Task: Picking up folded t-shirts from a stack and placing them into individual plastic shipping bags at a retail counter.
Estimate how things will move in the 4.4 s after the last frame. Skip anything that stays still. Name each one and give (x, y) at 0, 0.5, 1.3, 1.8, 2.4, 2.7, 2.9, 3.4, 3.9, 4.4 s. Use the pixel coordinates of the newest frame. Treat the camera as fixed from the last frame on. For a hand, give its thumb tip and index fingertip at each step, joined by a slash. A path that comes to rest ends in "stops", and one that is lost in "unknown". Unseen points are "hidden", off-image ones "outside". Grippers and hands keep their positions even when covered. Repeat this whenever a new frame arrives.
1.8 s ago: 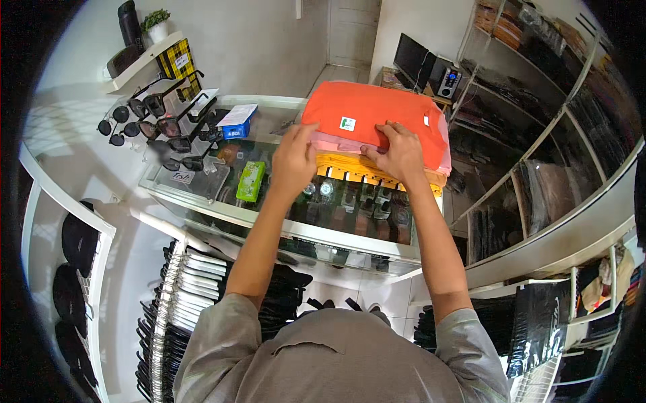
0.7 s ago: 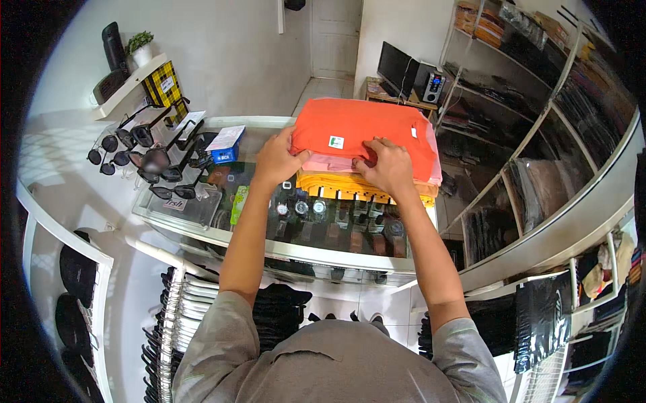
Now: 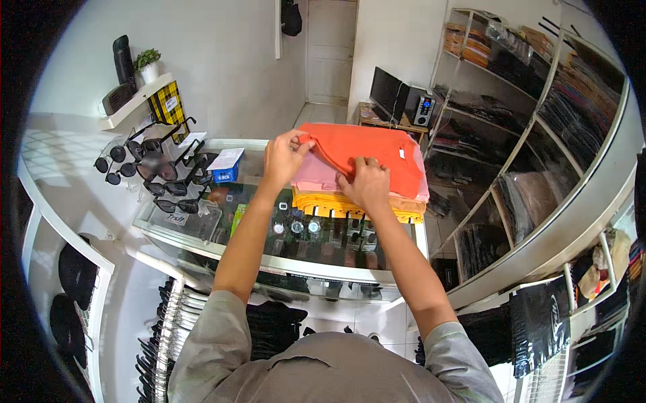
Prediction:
orange folded t-shirt: (365, 153) (356, 167) (337, 248) (339, 254) (446, 332) outside hidden hidden hidden hidden
left hand: (309, 146)/(305, 136) (296, 184)/(292, 182) (286, 249)/(277, 237) (281, 270)/(270, 258) (409, 325)/(413, 305) (511, 397)/(517, 381) unknown
right hand: (342, 177)/(356, 163) (426, 195)/(420, 174) (392, 239)/(415, 227) (393, 250)/(401, 244) (467, 378)/(476, 368) outside unknown

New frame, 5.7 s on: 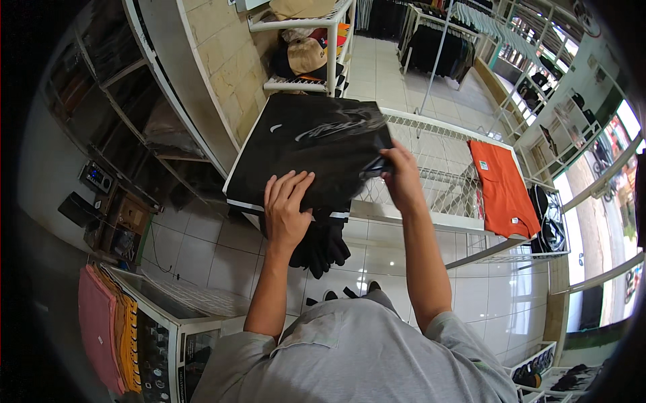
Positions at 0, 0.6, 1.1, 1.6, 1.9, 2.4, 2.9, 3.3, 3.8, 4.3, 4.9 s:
orange folded t-shirt: (503, 189) (503, 189) (503, 189) (503, 189) (503, 189) (503, 189) (503, 189) (503, 189) (495, 192) (494, 193) (487, 186)
black plastic shipping bag with white logo: (318, 151) (430, 128) (387, 178) (383, 197) (375, 193) (394, 178) (426, 163) (436, 173) (429, 171) stops
left hand: (310, 203)/(314, 174) (429, 208)/(426, 209) (412, 206)/(410, 204) (374, 236)/(374, 233) (332, 164)/(313, 162) (353, 124)/(348, 125) (400, 112)/(388, 101) (434, 202)/(423, 178) (488, 221)/(474, 209) (481, 213)/(468, 204) (471, 212)/(467, 205)
right hand: (387, 151)/(381, 139) (398, 103)/(377, 94) (443, 202)/(443, 211) (445, 220)/(443, 225) (441, 217)/(443, 221) (458, 208)/(460, 210) (478, 201)/(483, 202) (506, 209)/(514, 209) (517, 213)/(524, 217) (518, 205)/(520, 206) (476, 239)/(488, 208)

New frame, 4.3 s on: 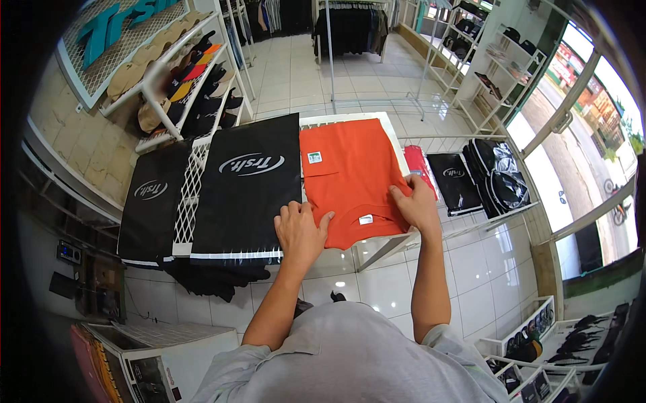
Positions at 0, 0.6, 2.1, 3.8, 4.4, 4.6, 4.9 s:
orange folded t-shirt: (353, 181) (328, 180) (358, 218) (300, 221) (268, 234) (261, 246) (261, 244)
black plastic shipping bag with white logo: (249, 186) (249, 186) (259, 184) (233, 168) (243, 165) (244, 168) (239, 168)
left hand: (329, 215)/(310, 208) (296, 223)/(294, 214) (259, 235)/(256, 226) (246, 185)/(246, 183) (250, 193)/(249, 192) (249, 203)/(248, 201) (247, 208)/(246, 207)
right hand: (393, 187)/(403, 185) (322, 250)/(330, 208) (400, 269)/(418, 248) (315, 247)/(323, 226) (275, 264)/(278, 218) (269, 285)/(273, 232) (271, 272)/(267, 231)

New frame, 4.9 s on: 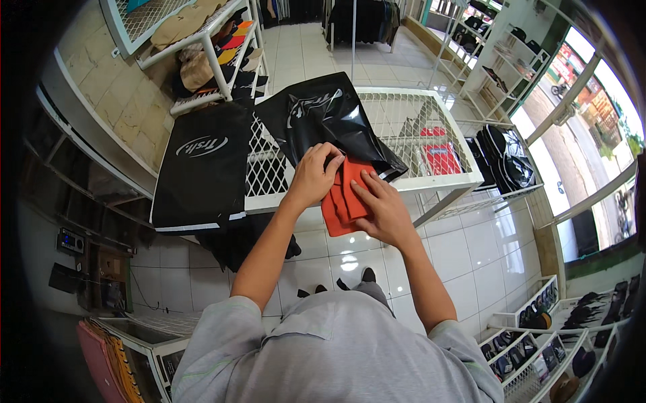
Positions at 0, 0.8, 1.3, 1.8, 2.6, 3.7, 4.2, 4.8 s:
orange folded t-shirt: (345, 196) (365, 188) (374, 192) (378, 181) (367, 194) (373, 197) (344, 194) (343, 192)
black plastic shipping bag with white logo: (323, 123) (319, 127) (332, 131) (328, 131) (338, 133) (331, 140) (327, 142) (335, 145)
left hand: (341, 158)/(336, 158) (318, 181)/(305, 180) (335, 200)/(322, 208) (350, 206)/(348, 202) (332, 204)/(329, 195) (343, 219)/(340, 210) (339, 216)/(341, 213) (328, 221)/(330, 224)
right hand: (355, 225)/(357, 181) (398, 169)/(398, 161) (402, 161)/(415, 136) (389, 134)/(394, 112) (401, 154)/(401, 150) (392, 192)/(379, 180) (359, 173)/(350, 166) (368, 181)/(365, 173)

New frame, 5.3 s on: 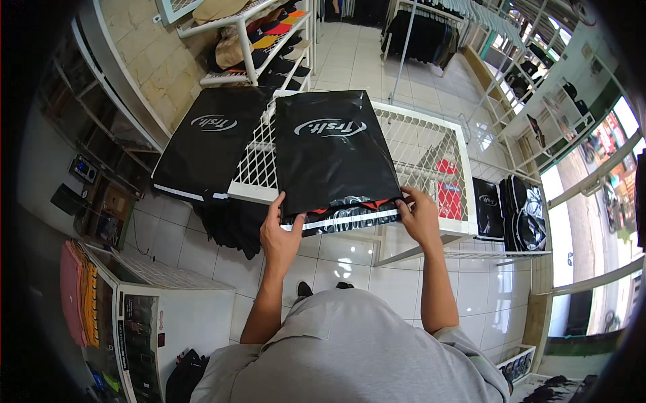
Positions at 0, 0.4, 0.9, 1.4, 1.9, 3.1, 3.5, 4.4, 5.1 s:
black plastic shipping bag with white logo: (333, 156) (333, 157) (328, 170) (327, 177) (324, 194) (481, 292) (504, 309) (516, 224) (486, 207)
left hand: (300, 217)/(282, 195) (285, 205)/(280, 190) (272, 218)/(264, 196) (280, 214)/(272, 207) (279, 218)/(285, 215) (451, 279)/(453, 266) (494, 287)/(493, 273) (504, 221)/(498, 210) (469, 220)/(460, 212)
right hand: (401, 200)/(405, 187) (388, 205)/(391, 189) (387, 228)/(395, 204) (385, 230)/(396, 226) (376, 240)/(382, 233) (491, 303)/(492, 294) (510, 318)/(512, 309) (523, 234)/(523, 227) (493, 222)/(493, 219)

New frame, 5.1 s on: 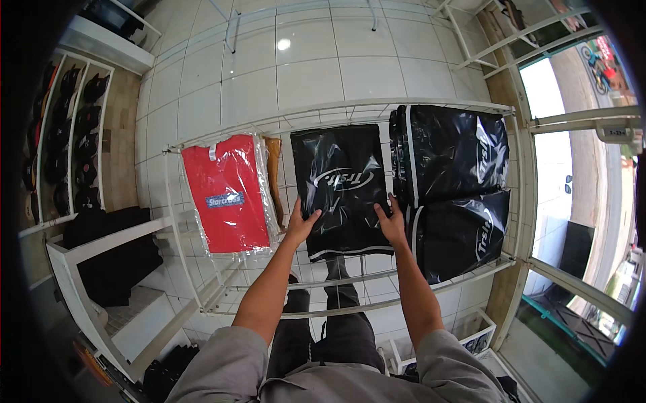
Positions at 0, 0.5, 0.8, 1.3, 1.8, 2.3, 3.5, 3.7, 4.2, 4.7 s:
black plastic shipping bag with white logo: (343, 191) (343, 191) (343, 192) (344, 191) (346, 192) (346, 191) (320, 224) (320, 224) (320, 224) hidden
left hand: (318, 212)/(305, 196) (311, 213)/(305, 211) (309, 215)/(298, 211) (307, 216)/(302, 212) (309, 216)/(304, 213) (308, 216)/(303, 213) (253, 329)/(243, 314) (206, 366)/(199, 356) outside/(180, 397) (149, 391)/(148, 387)
right hand: (376, 207)/(387, 194) (380, 213)/(388, 204) (382, 211)/(392, 205) (387, 204)/(389, 206) (383, 203)/(390, 205) (384, 203)/(391, 205) (266, 311)/(262, 297) (209, 359)/(198, 350) (167, 390)/(160, 388) (122, 363)/(119, 361)

